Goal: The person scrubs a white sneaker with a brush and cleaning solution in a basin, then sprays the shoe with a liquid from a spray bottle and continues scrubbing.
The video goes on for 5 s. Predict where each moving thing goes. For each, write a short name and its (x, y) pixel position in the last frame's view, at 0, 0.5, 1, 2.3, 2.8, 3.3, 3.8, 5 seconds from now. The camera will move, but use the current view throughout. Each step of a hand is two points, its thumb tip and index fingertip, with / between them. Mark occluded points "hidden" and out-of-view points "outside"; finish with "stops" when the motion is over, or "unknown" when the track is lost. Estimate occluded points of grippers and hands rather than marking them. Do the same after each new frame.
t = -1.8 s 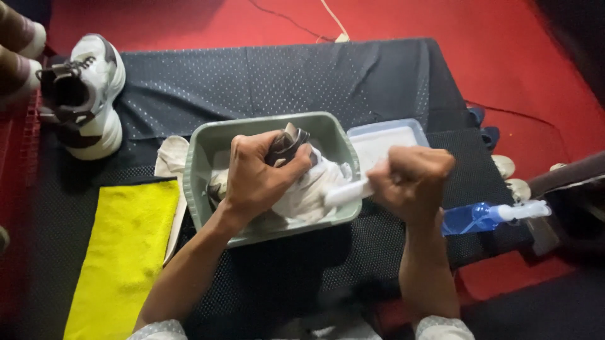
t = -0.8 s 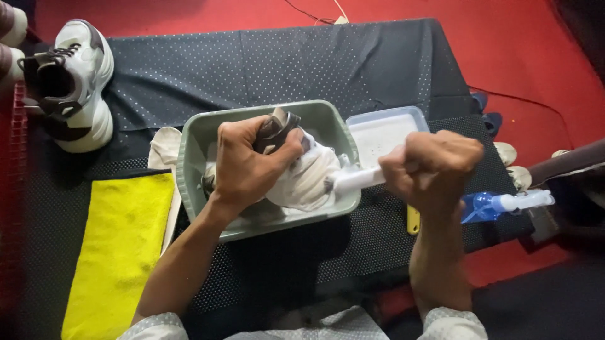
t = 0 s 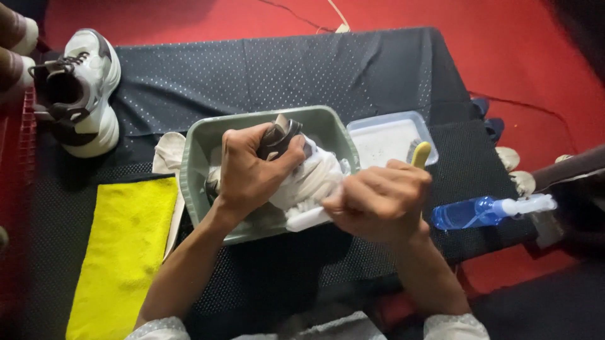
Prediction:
white-handled scrub brush: (326, 213) (369, 190) (373, 183) (398, 148) (395, 164) (391, 162) (387, 162) (398, 153)
left hand: (298, 139)/(287, 162) (296, 136)/(288, 159) (297, 133)/(270, 164) (285, 129)/(280, 149) (296, 133)/(287, 155) stops
right hand: (335, 183)/(365, 210) (387, 162)/(409, 184) (385, 165)/(425, 180) (405, 142)/(407, 148) (387, 155)/(389, 156) (393, 160)/(392, 162) (379, 155)/(385, 163) (409, 151)/(403, 165)

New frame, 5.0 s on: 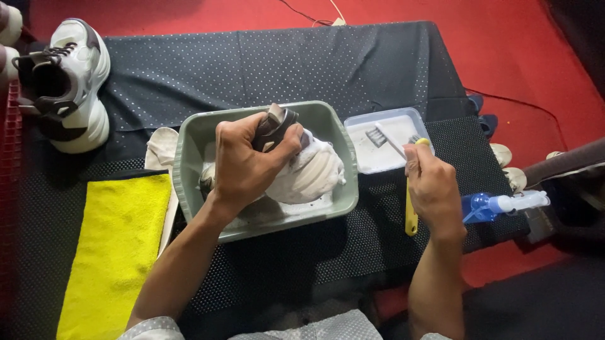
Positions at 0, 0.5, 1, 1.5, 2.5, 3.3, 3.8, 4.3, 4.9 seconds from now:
white sneaker with dark trim: (286, 164) (286, 165) (288, 164) (288, 167) (277, 136) (279, 127) (272, 127) (279, 133) (269, 128)
white-handled scrub brush: (397, 147) (397, 148) (377, 164) (332, 183) (353, 112) (353, 111) (349, 153) (338, 168) (334, 133)
left hand: (296, 126)/(287, 147) (296, 127)/(287, 146) (297, 127)/(287, 148) (299, 130)/(283, 155) (268, 90)/(264, 117) (286, 106)/(273, 102) (287, 110)/(268, 107) (295, 115)/(273, 108) (281, 98)/(258, 106)
right hand: (408, 146)/(402, 159) (408, 154)/(401, 151) (387, 130)/(391, 166) (351, 145)/(373, 173) (364, 124)/(352, 116) (362, 128)/(360, 97) (348, 146)/(354, 116) (335, 175)/(339, 153) (335, 143)/(334, 123)

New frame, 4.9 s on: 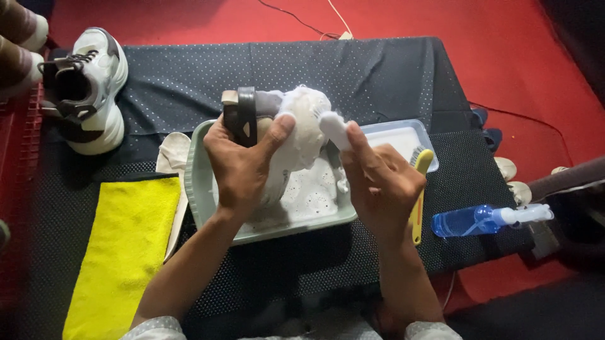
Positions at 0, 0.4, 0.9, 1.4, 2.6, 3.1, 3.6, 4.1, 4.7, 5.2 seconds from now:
white sneaker with dark trim: (284, 135) (284, 135) (280, 133) (279, 134) (264, 130) (267, 131) (266, 131) (269, 135) (278, 138) (287, 155)
white-handled scrub brush: (346, 142) (335, 163) (345, 144) (331, 134) (324, 147) (313, 132) (323, 151) (324, 169) (340, 158) (384, 179)
left hand: (297, 106)/(274, 113) (299, 114)/(277, 115) (293, 104)/(269, 111) (290, 103)/(268, 112) (273, 96)/(257, 114) (275, 99)/(262, 109) (266, 98)/(255, 98) (268, 94)/(260, 102) (282, 104)/(270, 116) (304, 128)/(286, 135)
right hand: (346, 152)/(347, 132) (339, 173)/(339, 154) (347, 152)/(351, 128) (330, 147)/(338, 130) (323, 162)/(326, 146) (309, 145)/(313, 134) (319, 159)/(322, 156) (314, 176)/(335, 181) (330, 166)/(347, 177) (371, 174)/(379, 193)

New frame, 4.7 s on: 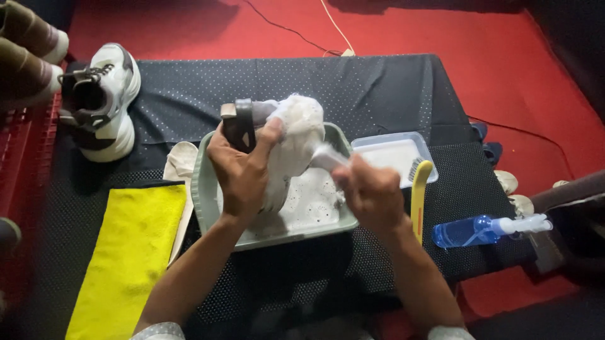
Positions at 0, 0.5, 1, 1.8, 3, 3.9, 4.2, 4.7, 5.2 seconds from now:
white sneaker with dark trim: (282, 144) (290, 161) (291, 180) (291, 184) (291, 185) (292, 186) stops
white-handled scrub brush: (340, 165) (382, 185) (373, 192) (339, 213) (337, 218) (363, 189) (366, 177) (351, 190) (357, 190)
left hand: (286, 113)/(275, 124) (306, 135)/(290, 141) (321, 150)/(306, 164) (325, 158)/(302, 172) (319, 157)/(301, 174) (321, 162)/(301, 175) (323, 163)/(303, 177) (325, 167)/(302, 179) (328, 168)/(302, 181)
right hand: (330, 172)/(347, 184) (369, 179)/(377, 199) (392, 157)/(402, 186) (354, 173)/(368, 198) (347, 177)/(370, 205) (373, 155)/(391, 180) (380, 145)/(396, 170) (365, 145)/(383, 173) (366, 155)/(386, 178)

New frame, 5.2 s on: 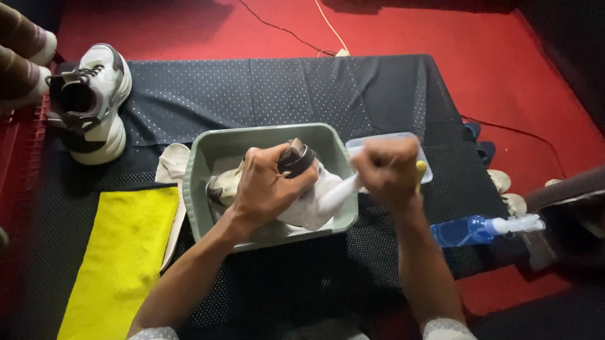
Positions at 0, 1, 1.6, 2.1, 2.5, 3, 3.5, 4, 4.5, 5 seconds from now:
white sneaker with dark trim: (285, 187) (287, 189) (290, 180) (284, 178) (281, 177) (286, 176) (284, 174) (286, 176) (282, 179) (280, 180)
white-handled scrub brush: (350, 187) (357, 170) (358, 177) (329, 192) (320, 195) (344, 183) (357, 180) (337, 202) (363, 152) (330, 196)
left hand: (320, 165)/(294, 179) (318, 166)/(298, 178) (308, 153)/(294, 167) (312, 149)/(295, 163) (313, 151)/(294, 164) (313, 149)/(293, 165) (306, 144)/(293, 165) (309, 145)/(290, 167) (310, 152)/(291, 171) (310, 152)/(290, 172)
right hand: (359, 151)/(379, 175) (368, 137)/(380, 163) (371, 139)/(389, 168) (336, 156)/(354, 167) (328, 165)/(351, 180) (354, 147)/(368, 165) (374, 142)/(390, 167) (347, 161)/(369, 184) (367, 117)/(392, 142) (324, 151)/(357, 170)

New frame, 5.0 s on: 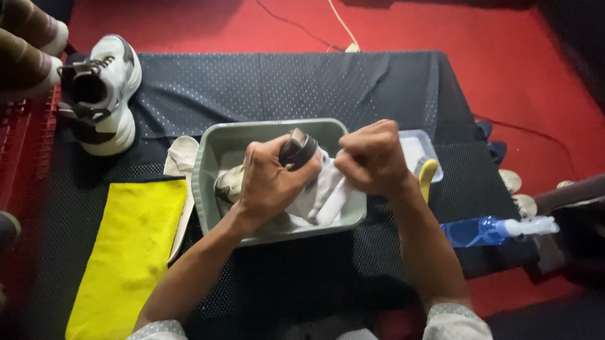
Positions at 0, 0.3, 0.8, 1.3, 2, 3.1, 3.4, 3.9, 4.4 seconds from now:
white sneaker with dark trim: (288, 179) (291, 177) (294, 180) (293, 174) (292, 163) (290, 160) (290, 161) (290, 161) (291, 167)
white-handled scrub brush: (338, 196) (361, 169) (370, 170) (361, 182) (324, 197) (364, 168) (369, 161) (342, 190) (342, 191)
left hand: (320, 152)/(298, 171) (315, 150)/(299, 168) (312, 150)/(295, 170) (311, 141)/(296, 165) (319, 133)/(302, 152) (313, 128)/(298, 146) (314, 127)/(298, 151) (312, 127)/(297, 151) (313, 136)/(298, 157)
right hand: (334, 151)/(366, 171) (365, 130)/(384, 154) (376, 132)/(391, 159) (374, 145)/(392, 169) (324, 168)/(348, 188) (379, 131)/(396, 152) (387, 122)/(408, 146) (411, 135)/(422, 161) (338, 161)/(376, 170)

